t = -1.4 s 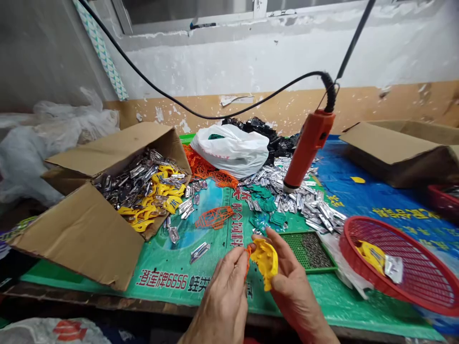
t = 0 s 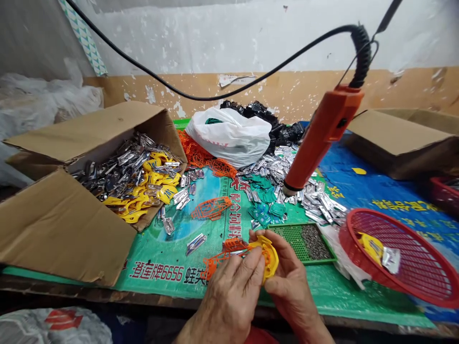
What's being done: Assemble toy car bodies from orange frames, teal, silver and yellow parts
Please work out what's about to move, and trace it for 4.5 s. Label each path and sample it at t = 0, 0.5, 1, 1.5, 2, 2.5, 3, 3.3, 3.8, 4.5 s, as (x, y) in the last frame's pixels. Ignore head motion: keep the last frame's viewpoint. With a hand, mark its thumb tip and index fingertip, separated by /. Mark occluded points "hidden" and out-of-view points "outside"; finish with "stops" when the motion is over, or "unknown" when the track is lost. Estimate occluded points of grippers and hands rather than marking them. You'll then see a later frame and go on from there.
orange toy car body with yellow hood: (245, 256) (244, 253) (246, 256) (259, 290) (237, 305) (235, 300) (246, 297) (245, 296) (253, 299) (252, 301)
orange electric screwdriver: (321, 139) (321, 139) (321, 139) (321, 139) (321, 139) (321, 139) (321, 139) (309, 145) (358, 196) (353, 200)
left hand: (254, 285)/(266, 256) (250, 285)/(264, 258) (254, 285)/(265, 267) (252, 296)/(267, 307) (244, 260)/(252, 273) (254, 278)/(260, 278) (259, 270)/(261, 277) (257, 268)/(260, 275) (267, 269)/(268, 281) (264, 271)/(265, 282)
right hand: (270, 288)/(267, 235) (264, 287)/(266, 236) (254, 300)/(268, 245) (270, 298)/(268, 284) (249, 259)/(256, 265) (245, 263)/(254, 273) (317, 165)/(346, 128) (276, 170)/(278, 154) (298, 212)/(308, 212) (297, 216)/(305, 213)

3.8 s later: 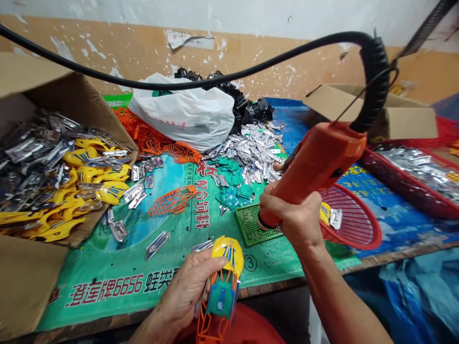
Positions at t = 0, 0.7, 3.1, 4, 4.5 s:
orange electric screwdriver: (314, 170) (309, 176) (298, 196) hidden (326, 183)
left hand: (233, 257)/(236, 267) (231, 260)/(233, 269) (230, 260)/(236, 254) (229, 260)/(233, 263) (231, 255)/(236, 255)
right hand: (260, 194)/(270, 192) (259, 198)/(267, 194) (236, 226)/(246, 220) (260, 218)/(282, 169) (265, 208)/(275, 210)

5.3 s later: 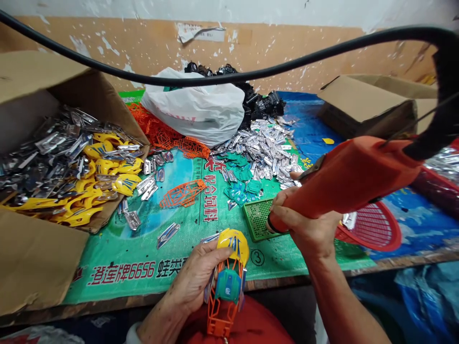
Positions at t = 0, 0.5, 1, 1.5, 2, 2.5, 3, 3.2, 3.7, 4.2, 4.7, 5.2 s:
orange electric screwdriver: (343, 182) (357, 190) (348, 198) (343, 199) (343, 206) (349, 203) (368, 181) (362, 184) (355, 186) (354, 185) (354, 194) (338, 188)
left hand: (240, 248)/(243, 249) (239, 245)/(241, 246) (239, 245)/(241, 245) (239, 242)/(243, 244) (236, 244)/(239, 247) (237, 243)/(237, 245) (236, 243)/(240, 247) (237, 244)/(240, 247) (240, 246)/(243, 250) (232, 242)/(240, 245) (234, 244)/(241, 251) (234, 246)/(237, 252)
right hand: (273, 205)/(284, 209) (293, 213)/(315, 161) (268, 229)/(285, 190) (263, 232)/(284, 177) (249, 239)/(266, 191) (252, 242)/(270, 188) (286, 206)/(297, 202) (284, 209)/(293, 208) (281, 209)/(295, 185) (281, 209)/(294, 206) (288, 217)/(314, 159) (247, 227)/(269, 174)

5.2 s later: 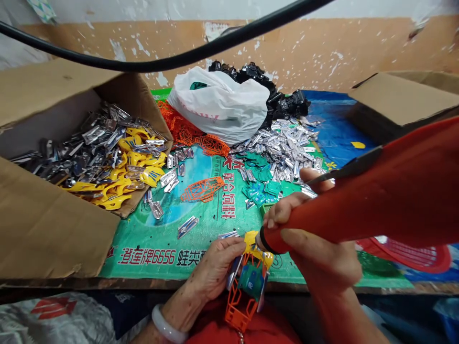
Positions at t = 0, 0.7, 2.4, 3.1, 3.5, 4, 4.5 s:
orange toy car body with yellow hood: (248, 280) (247, 282) (289, 291) (259, 267) (245, 263) (232, 253) (208, 245)
orange electric screwdriver: (373, 196) (370, 208) (288, 85) stops
left hand: (254, 244)/(256, 251) (251, 244)/(256, 251) (292, 261)/(278, 248) (258, 235)/(261, 240) (236, 225)/(246, 236) (226, 245)/(232, 229) (192, 240)/(200, 232)
right hand: (278, 226)/(304, 175) (265, 236)/(274, 212) (321, 264)/(308, 237) (278, 246)/(273, 228) (263, 243)/(262, 225) (242, 247)/(242, 225) (219, 251)/(214, 229)

